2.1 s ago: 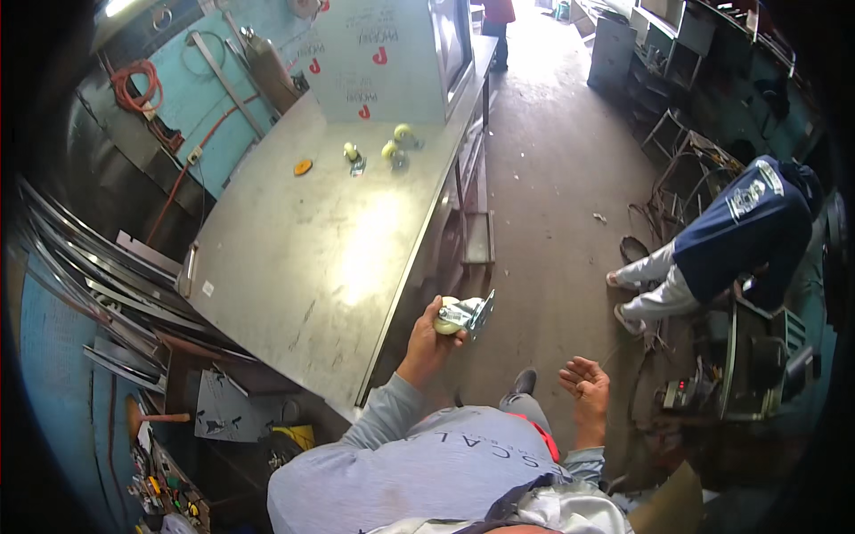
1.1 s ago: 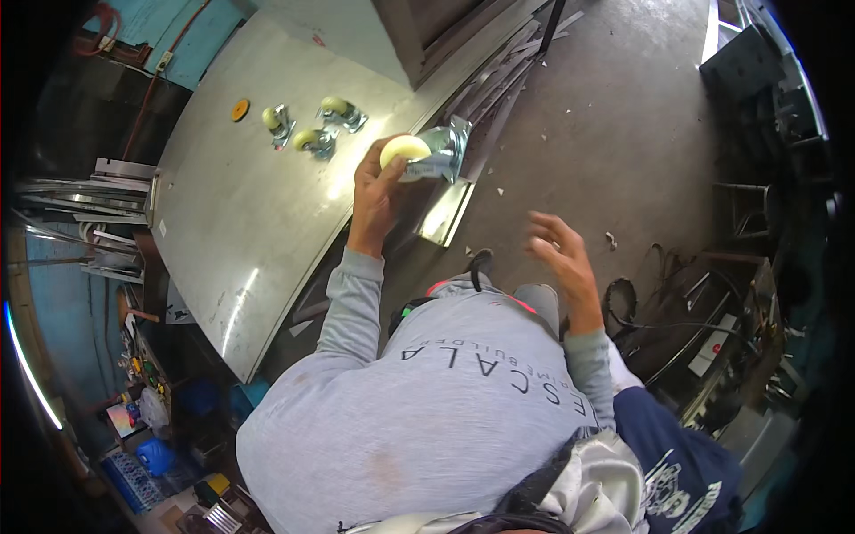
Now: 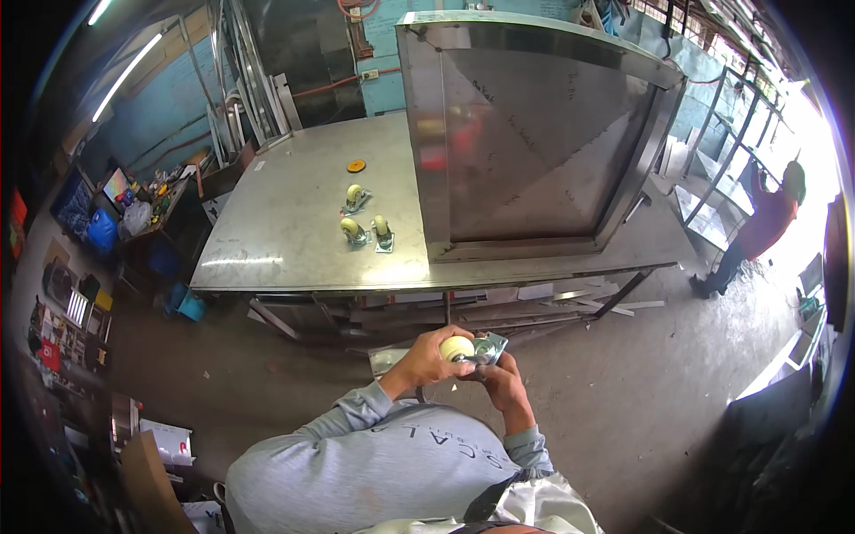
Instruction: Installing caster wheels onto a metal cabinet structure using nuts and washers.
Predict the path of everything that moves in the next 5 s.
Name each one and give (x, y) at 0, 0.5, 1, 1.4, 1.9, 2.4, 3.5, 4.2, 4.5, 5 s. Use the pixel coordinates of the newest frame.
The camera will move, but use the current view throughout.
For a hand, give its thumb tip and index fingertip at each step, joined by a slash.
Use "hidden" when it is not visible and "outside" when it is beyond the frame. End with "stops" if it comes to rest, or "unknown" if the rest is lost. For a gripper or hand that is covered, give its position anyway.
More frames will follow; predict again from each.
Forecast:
swivel caster with cream wheel: (470, 350) (467, 343) (341, 272) (319, 259) (327, 252) (340, 248) stops
stainless steel cabinet: (534, 140) (534, 140) (534, 140) (534, 140) (534, 140) (560, 125) (561, 119) (556, 123) stops
left hand: (471, 365)/(470, 335) (471, 347)/(462, 328) (345, 269)/(330, 267) (322, 249)/(311, 243) (343, 255)/(316, 246) (393, 142)/(376, 140) (424, 135)/(393, 149) (434, 140)/(388, 148) stops
right hand: (485, 366)/(479, 338) (495, 372)/(494, 349) (509, 461)/(513, 459) (499, 420)/(501, 415) (629, 226)/(654, 206) (668, 115)/(664, 117) (643, 118)/(668, 117) (636, 125)/(661, 122) stops

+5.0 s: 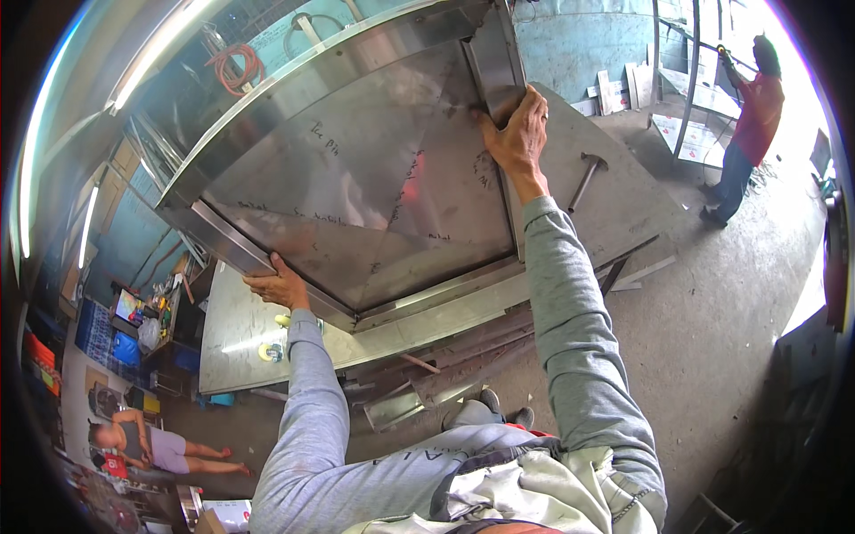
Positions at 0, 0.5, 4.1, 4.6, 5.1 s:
stainless steel cabinet: (363, 176) (361, 179) (379, 226) (401, 245) (410, 250)

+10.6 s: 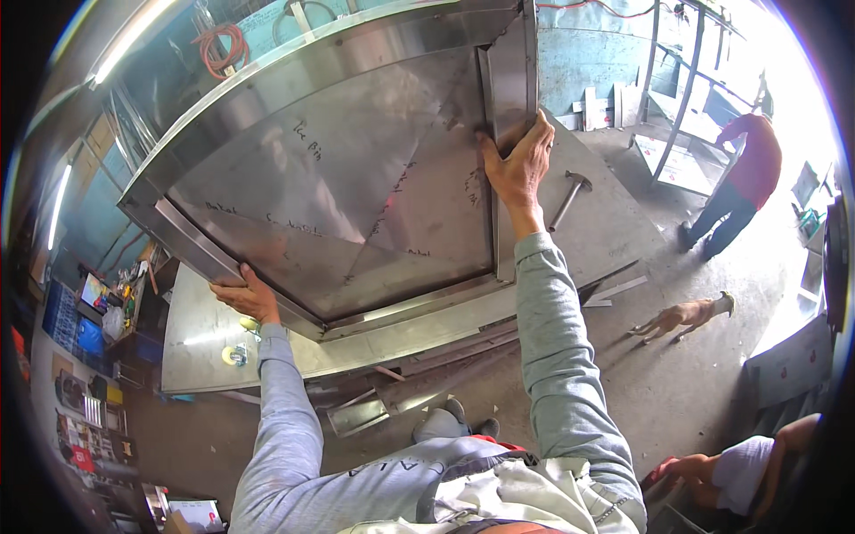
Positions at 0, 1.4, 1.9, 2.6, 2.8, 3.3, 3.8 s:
stainless steel cabinet: (350, 180) (399, 183) (430, 167) stops
left hand: (245, 258)/(211, 277) (296, 323)/(278, 322) (322, 328)/(293, 317) (318, 330)/(300, 335) (403, 324)/(376, 317) (549, 310)/(550, 304) (705, 229)/(703, 226)
right hand: (485, 132)/(535, 102) (520, 142)/(556, 138) (534, 291)/(539, 267) (583, 252)/(577, 242) (617, 243)/(612, 236) (672, 275)/(667, 268) (742, 211)/(713, 199)

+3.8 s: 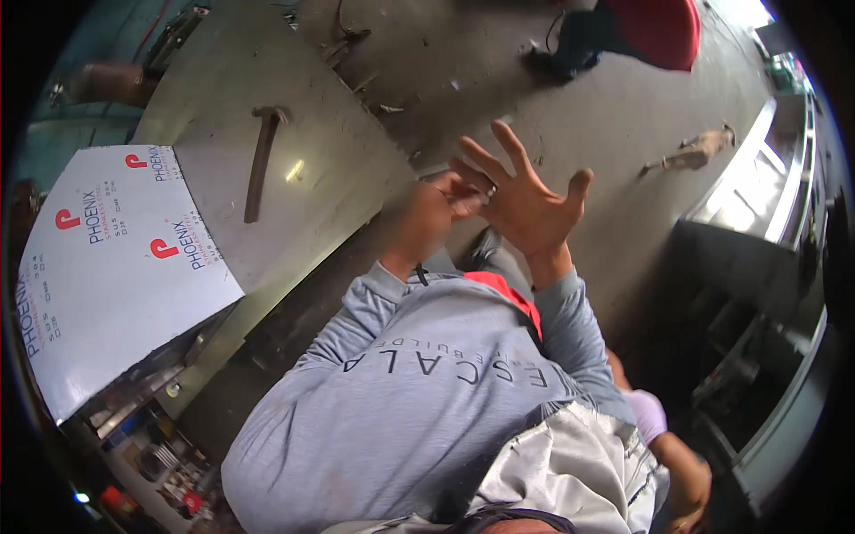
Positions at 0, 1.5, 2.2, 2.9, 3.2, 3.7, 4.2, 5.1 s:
welding ground clamp with cable: hidden outside (351, 46) outside outside hidden (112, 123) (128, 129)
left hand: (465, 196)/(472, 176) outside/(269, 7) (257, 12)/(247, 25) (260, 14)/(246, 26) (259, 7)/(244, 21) (304, 11)/(304, 25) outside (372, 0)/(375, 19)
right hand: (593, 163)/(492, 120) outside (368, 44)/(363, 44) outside outside unknown

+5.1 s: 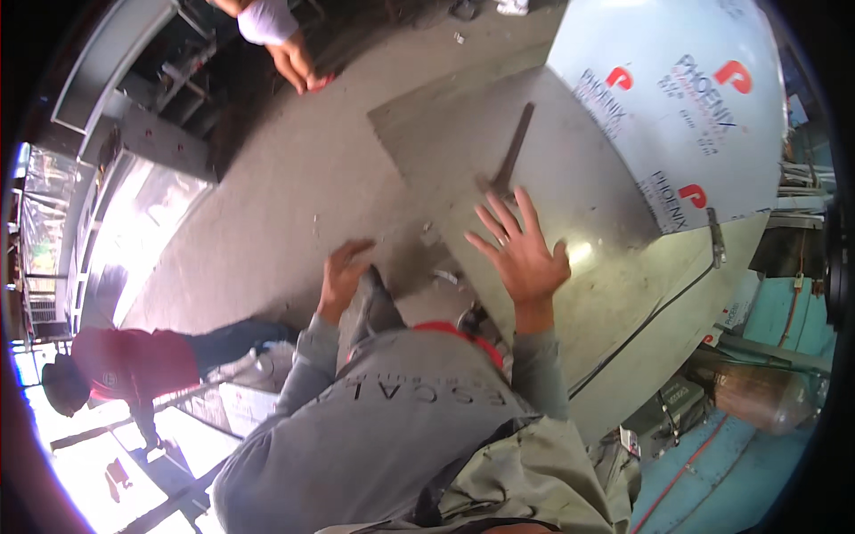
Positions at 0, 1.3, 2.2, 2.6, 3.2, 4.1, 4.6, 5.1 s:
stainless steel cabinet: (681, 107) (681, 107) (681, 107) (681, 107) (681, 107) (688, 81) (650, 62) (642, 56)
left hand: (364, 259)/(368, 240) (318, 43)/(327, 43) outside outside outside/(628, 4) (690, 54)/(697, 59) (677, 39)/(679, 48) (662, 38)/(661, 45)
right hand: (561, 231)/(516, 186) (475, 67)/(496, 65) (511, 7)/(520, 10) outside/(596, 0) (609, 9)/(616, 16) outside (543, 2)/(551, 24) (530, 9)/(520, 13)

